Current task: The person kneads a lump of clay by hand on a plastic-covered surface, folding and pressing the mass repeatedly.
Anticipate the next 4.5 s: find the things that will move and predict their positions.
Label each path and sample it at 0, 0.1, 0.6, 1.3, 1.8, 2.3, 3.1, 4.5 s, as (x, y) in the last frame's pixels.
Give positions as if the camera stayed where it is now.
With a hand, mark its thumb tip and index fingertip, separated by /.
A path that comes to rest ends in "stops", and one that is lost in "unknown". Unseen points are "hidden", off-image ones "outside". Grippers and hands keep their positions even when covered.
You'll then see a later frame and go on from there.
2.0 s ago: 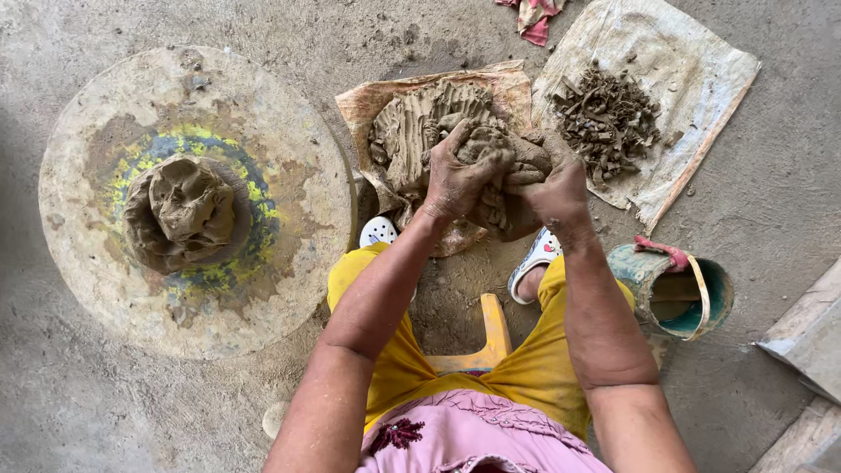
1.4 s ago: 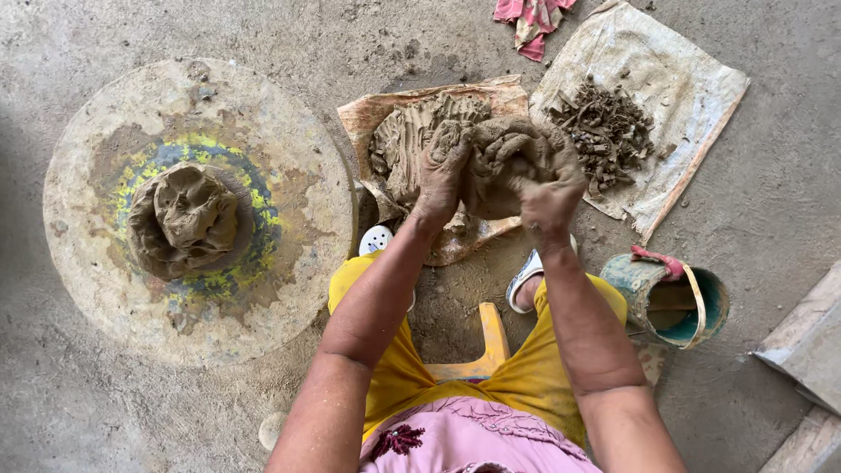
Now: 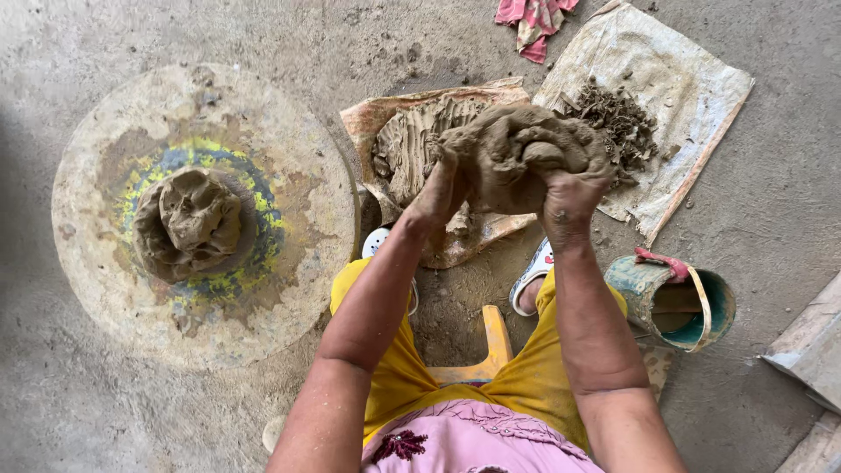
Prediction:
lump of wet brown clay: (518, 155) (527, 153) (517, 168) (493, 175) (450, 144) (443, 138) (470, 147) (470, 144)
left hand: (458, 153)/(476, 134) (479, 170)/(453, 120) (501, 159)/(484, 136) (469, 143)/(465, 134) (441, 128)/(420, 115) (405, 115)/(400, 111) (431, 122)/(420, 115) (419, 124)/(422, 113)
right hand: (543, 164)/(555, 133) (553, 164)/(575, 132) (549, 178)/(548, 139) (515, 192)/(527, 114) (479, 179)/(481, 158) (505, 194)/(505, 189) (633, 151)/(647, 131) (625, 145)/(630, 134)

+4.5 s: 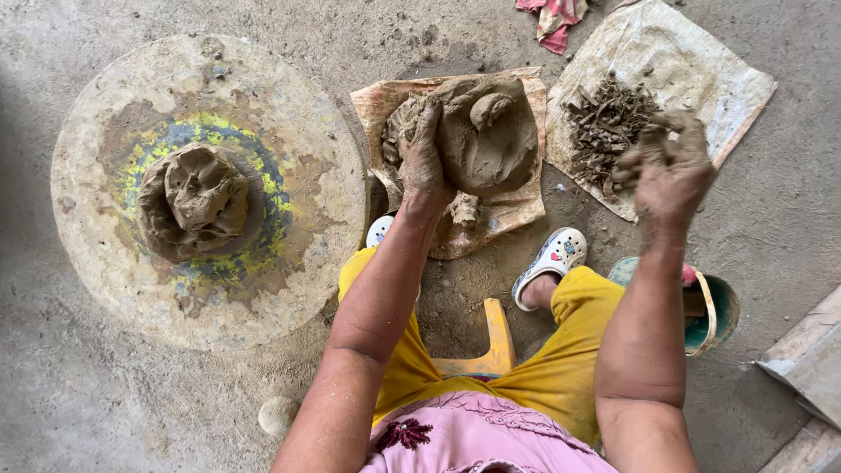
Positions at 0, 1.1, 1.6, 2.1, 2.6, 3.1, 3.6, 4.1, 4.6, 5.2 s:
lump of wet brown clay: (484, 134) (541, 133) (510, 147) (496, 144) (540, 148) (512, 174) (508, 161) (550, 163) (514, 174) (514, 154)
left hand: (433, 110)/(435, 99) (465, 139)/(468, 86) (499, 151)/(492, 114) (476, 136)/(471, 104) (458, 152)/(479, 96) (513, 163)/(508, 146) (461, 127)/(464, 114) (441, 139)/(472, 90) (519, 157)/(516, 136) (465, 125)/(476, 115)
right hand: (643, 142)/(649, 131) (559, 156)/(584, 169) (521, 168)/(525, 151) (588, 160)/(560, 128) (557, 173)/(578, 141) (511, 177)/(522, 158) (483, 209)/(544, 147) (568, 156)/(584, 144) (525, 173)/(563, 119) (518, 176)/(550, 140)

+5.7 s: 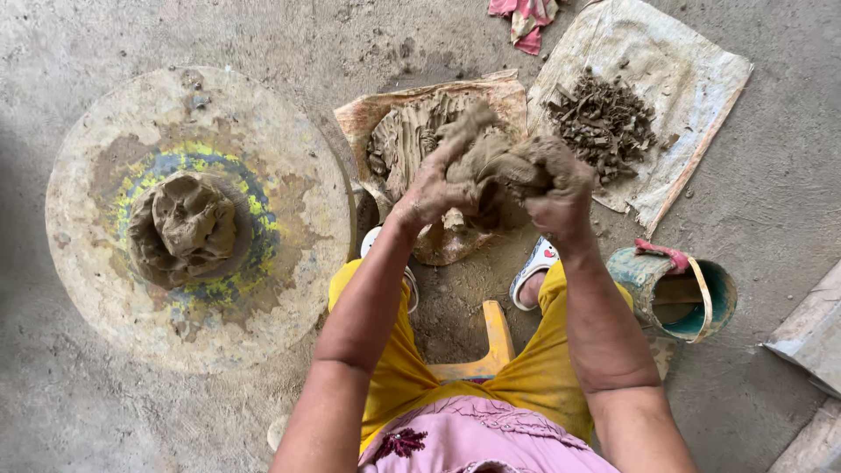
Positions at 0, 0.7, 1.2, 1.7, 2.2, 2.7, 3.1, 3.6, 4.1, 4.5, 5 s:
lump of wet brown clay: (506, 176) (467, 159) (509, 138) (494, 148) (494, 171) (477, 166) (492, 149) (493, 172) (466, 153) (518, 150) (498, 184)
left hand: (483, 193)/(474, 106) (435, 133)/(443, 124) (460, 188)/(419, 96) (478, 148)/(455, 113) (481, 203)/(462, 106) (468, 148)/(467, 129) (431, 147)/(441, 126) (488, 192)/(481, 132) (422, 129)/(428, 124) (450, 163)/(460, 119) (497, 171)/(492, 144)
right hand: (531, 158)/(524, 153) (466, 226)/(529, 126) (535, 144)/(550, 119) (522, 158)/(537, 132) (520, 169)/(514, 145) (530, 162)/(584, 86) (503, 177)/(524, 127) (499, 166)/(495, 157) (478, 213)/(554, 112) (541, 155)/(553, 136) (515, 182)/(524, 125)

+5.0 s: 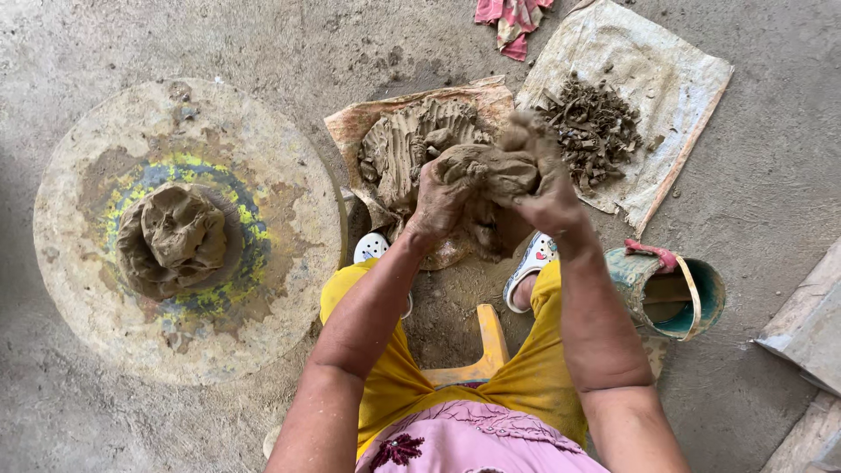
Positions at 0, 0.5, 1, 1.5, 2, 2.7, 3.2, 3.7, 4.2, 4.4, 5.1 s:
lump of wet brown clay: (491, 188) (483, 181) (476, 181) (458, 159) (497, 163) (482, 175) (462, 152) (511, 168) (476, 175) (468, 172) (506, 166)
left hand: (490, 176)/(485, 150) (448, 157)/(452, 161) (477, 196)/(435, 116) (424, 143)/(422, 134) (457, 163)/(464, 143) (492, 181)/(481, 141) (415, 136)/(417, 116) (424, 179)/(432, 92) (490, 173)/(477, 140) (458, 155)/(452, 134) (437, 162)/(433, 102)
right hand: (509, 186)/(516, 130) (501, 197)/(504, 144) (507, 171)/(500, 165) (485, 206)/(549, 111) (509, 170)/(513, 148) (492, 176)/(503, 145) (474, 199)/(504, 143) (546, 163)/(550, 152) (483, 189)/(505, 131) (499, 197)/(551, 94) (534, 165)/(543, 152)

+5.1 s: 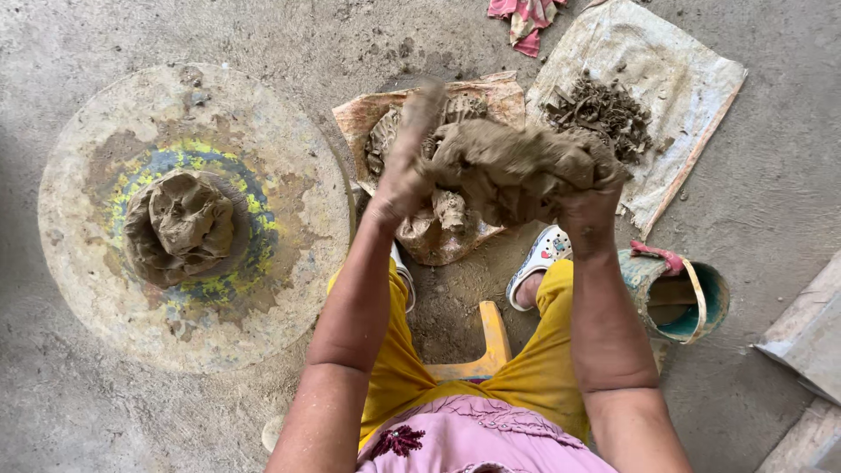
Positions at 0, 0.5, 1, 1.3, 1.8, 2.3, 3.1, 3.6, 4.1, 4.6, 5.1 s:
lump of wet brown clay: (519, 168) (486, 185) (514, 167) (515, 184) (492, 181) (523, 155) (505, 192) (486, 158) (529, 153) (496, 175) (478, 157)
left hand: (450, 161)/(447, 101) (500, 173)/(491, 149) (457, 166)/(456, 143) (491, 173)/(494, 125) (483, 149)/(484, 139) (483, 200)/(449, 111) (483, 219)/(468, 119) (451, 146)/(448, 137) (469, 177)/(451, 113) (492, 167)/(487, 143) (459, 151)/(454, 128)
right hand: (547, 168)/(557, 155) (487, 195)/(497, 153) (535, 174)/(560, 123) (545, 166)/(540, 136) (555, 170)/(558, 122) (554, 168)/(551, 151) (534, 178)/(519, 176) (489, 218)/(567, 115) (548, 165)/(552, 152) (533, 190)/(538, 151) (514, 185)/(571, 109)

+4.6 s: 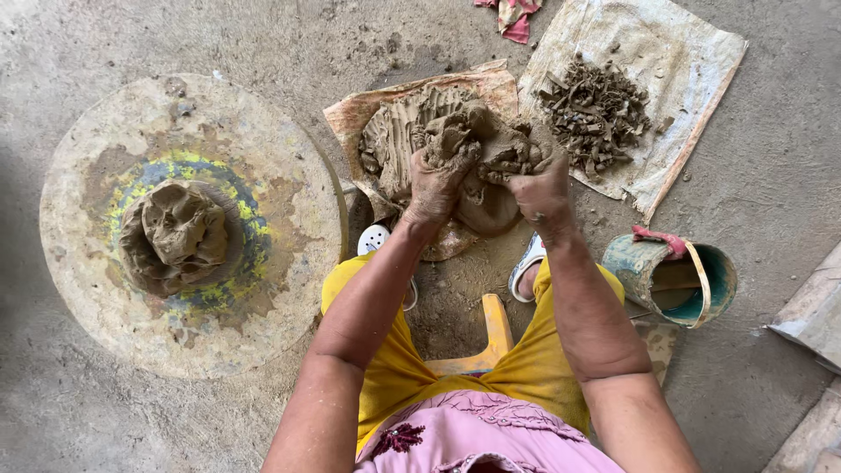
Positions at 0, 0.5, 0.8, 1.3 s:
lump of wet brown clay: (484, 166) (462, 148) (489, 148) (480, 168)
left hand: (478, 158)/(473, 133) (442, 144)/(437, 121) (402, 138)/(410, 96) (489, 172)/(473, 134)
right hand: (523, 178)/(526, 138) (498, 175)/(553, 93) (501, 172)/(520, 128) (483, 175)/(485, 158)

